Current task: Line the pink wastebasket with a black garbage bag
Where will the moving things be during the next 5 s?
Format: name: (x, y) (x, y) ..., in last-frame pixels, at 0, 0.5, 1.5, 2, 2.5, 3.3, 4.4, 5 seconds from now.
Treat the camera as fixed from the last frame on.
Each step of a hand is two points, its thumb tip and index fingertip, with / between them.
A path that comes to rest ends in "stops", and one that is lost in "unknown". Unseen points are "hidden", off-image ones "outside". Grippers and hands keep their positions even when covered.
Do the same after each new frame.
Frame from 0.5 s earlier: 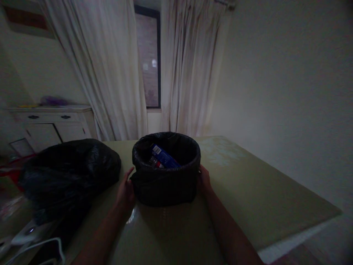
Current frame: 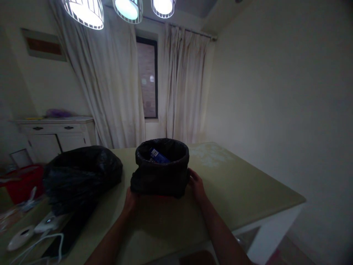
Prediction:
filled black garbage bag: (162, 169) (160, 166) (172, 165) (169, 158) (169, 154) (169, 161) (169, 162) (163, 164)
left hand: (140, 181)/(140, 191) (150, 181)/(147, 173) (165, 172)/(159, 185) (173, 176)/(170, 181) (156, 145)/(141, 124) (150, 148)/(143, 132) (140, 132)/(153, 146) (161, 140)/(163, 149)
right hand: (187, 177)/(187, 169) (188, 175)/(183, 180) (203, 147)/(196, 152) (166, 118)/(161, 108) (212, 119)/(210, 115) (156, 145)/(156, 148) (182, 155)/(175, 143) (159, 166)/(157, 161)

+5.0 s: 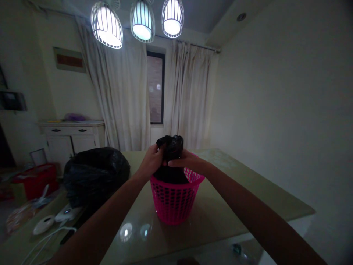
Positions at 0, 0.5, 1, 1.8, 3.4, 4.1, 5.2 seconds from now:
filled black garbage bag: (170, 163) (174, 169) (171, 167) (170, 166) (230, 145) (224, 185) (223, 188)
empty black garbage bag: (95, 175) (95, 175) (95, 175) (95, 175) (95, 175) (95, 175) (159, 148)
left hand: (169, 142)/(170, 150) (172, 150)/(177, 147) (172, 146)/(174, 148) (169, 144)/(170, 152) (122, 191)/(121, 183) (123, 185)/(118, 179) (152, 129)/(150, 122)
right hand: (166, 164)/(165, 161) (170, 153)/(168, 151) (169, 157)/(165, 157) (172, 161)/(166, 160) (232, 138)/(235, 133) (207, 188)/(203, 175) (183, 146)/(182, 135)

